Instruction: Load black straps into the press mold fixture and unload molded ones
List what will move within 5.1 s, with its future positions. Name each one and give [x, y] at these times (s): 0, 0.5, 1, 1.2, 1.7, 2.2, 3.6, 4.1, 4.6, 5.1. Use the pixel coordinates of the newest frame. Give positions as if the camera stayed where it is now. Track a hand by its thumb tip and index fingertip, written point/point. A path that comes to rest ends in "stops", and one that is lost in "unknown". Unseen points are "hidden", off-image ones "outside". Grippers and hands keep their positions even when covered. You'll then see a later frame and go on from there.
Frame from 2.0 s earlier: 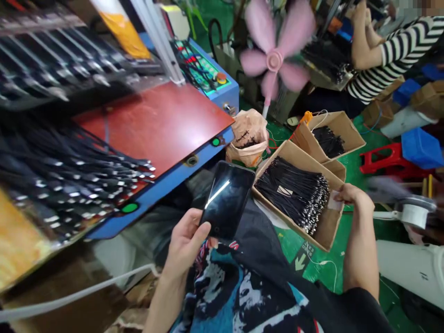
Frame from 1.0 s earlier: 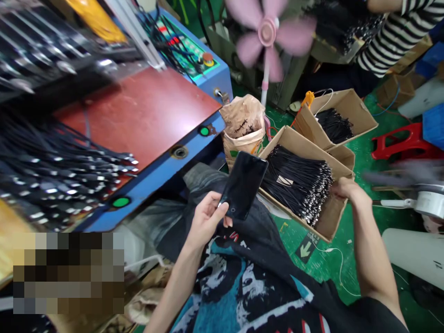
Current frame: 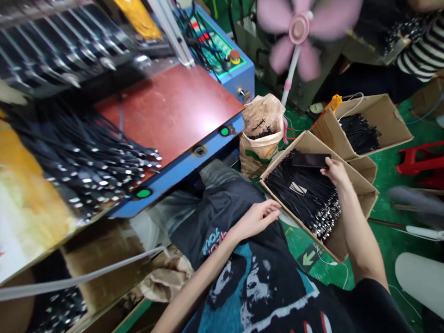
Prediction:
black smartphone: [310, 161] [298, 163] stops
small white paper slip: [298, 189] [291, 186] [294, 183] [288, 191] [266, 203] [295, 168] hidden hidden hidden hidden
bundle of flat black cables: hidden hidden hidden hidden hidden hidden [299, 188] [312, 198] [309, 194] [361, 172]
left hand: [282, 213]/[283, 211] [279, 209]/[281, 210] [278, 209]/[280, 210] [277, 202]/[280, 203] [275, 194]/[275, 202] [247, 185]/[251, 190] [230, 187]/[241, 191] [237, 186]/[242, 190] [276, 194]/[280, 197] [303, 201]/[303, 201]
right hand: [323, 155]/[322, 162] [292, 190]/[295, 188] [299, 176]/[300, 182] [289, 180]/[293, 185] [278, 203]/[284, 207] [302, 173]/[307, 179] [284, 202]/[284, 199] [286, 199]/[289, 196] [299, 194]/[306, 197] [338, 191]/[344, 193]

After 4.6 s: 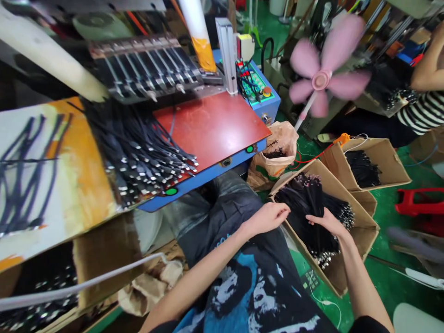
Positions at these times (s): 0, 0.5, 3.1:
bundle of flat black cables: [316, 217] [368, 205] [228, 126]
left hand: [287, 212]/[289, 216] [308, 224]/[307, 224] [229, 132]/[210, 120]
right hand: [307, 216]/[312, 221] [346, 219]/[351, 222] [195, 73]/[199, 83]

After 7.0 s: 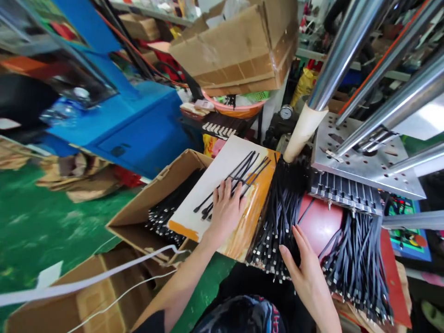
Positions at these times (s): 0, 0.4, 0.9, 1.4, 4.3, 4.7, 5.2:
left hand: [244, 197]/[241, 184] [261, 202]/[261, 200] [274, 204]/[268, 212] [270, 199]/[265, 210] stops
right hand: [283, 247]/[291, 226] [327, 260]/[322, 240] [288, 225]/[287, 225] [358, 250]/[352, 252] [379, 256]/[381, 251] [376, 253]/[376, 251] [399, 257]/[395, 254]

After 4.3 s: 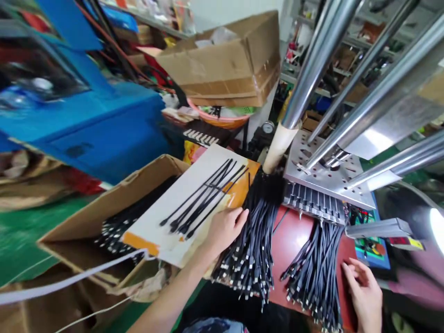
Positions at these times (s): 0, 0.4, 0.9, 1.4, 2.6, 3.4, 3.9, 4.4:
right hand: [347, 267]/[350, 262] [344, 264]/[345, 263] [362, 267]/[361, 264] [355, 264]/[359, 262] [355, 259]/[360, 256] [326, 181]/[322, 180] outside [400, 324]/[403, 329]

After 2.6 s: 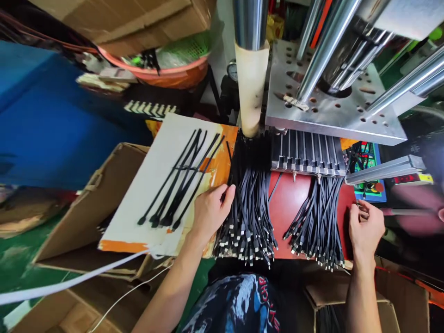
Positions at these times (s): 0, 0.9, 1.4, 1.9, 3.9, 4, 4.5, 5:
pair of flat black cables: hidden hidden hidden hidden [308, 206] [304, 213] [299, 228] [292, 228]
left hand: [233, 189]/[226, 203] [232, 188]/[226, 203] [231, 187]/[225, 193] unknown
right hand: [354, 207]/[358, 201] [321, 131]/[316, 131] outside [394, 252]/[395, 252] unknown

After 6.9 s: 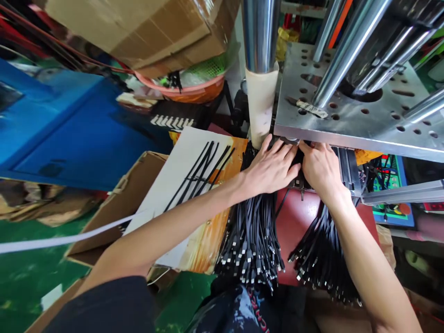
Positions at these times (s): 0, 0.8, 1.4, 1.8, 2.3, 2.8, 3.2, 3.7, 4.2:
pair of flat black cables: hidden hidden [314, 294] [329, 271] [316, 267] [311, 268] [302, 222] [314, 172] [313, 171]
left hand: [297, 167]/[297, 149] [262, 214]/[251, 224] [324, 304]/[309, 310] [308, 306]/[302, 317] [329, 274]/[324, 260] [342, 269]/[328, 260] [309, 171]/[305, 173] [299, 193]/[312, 184] [308, 200]/[314, 180]
right hand: [307, 154]/[297, 144] [337, 238]/[338, 246] [306, 327]/[310, 326] [328, 261]/[324, 249] [307, 283]/[302, 296] [313, 263]/[309, 271] [295, 264]/[297, 279] [307, 155]/[311, 162] [316, 152]/[315, 150]

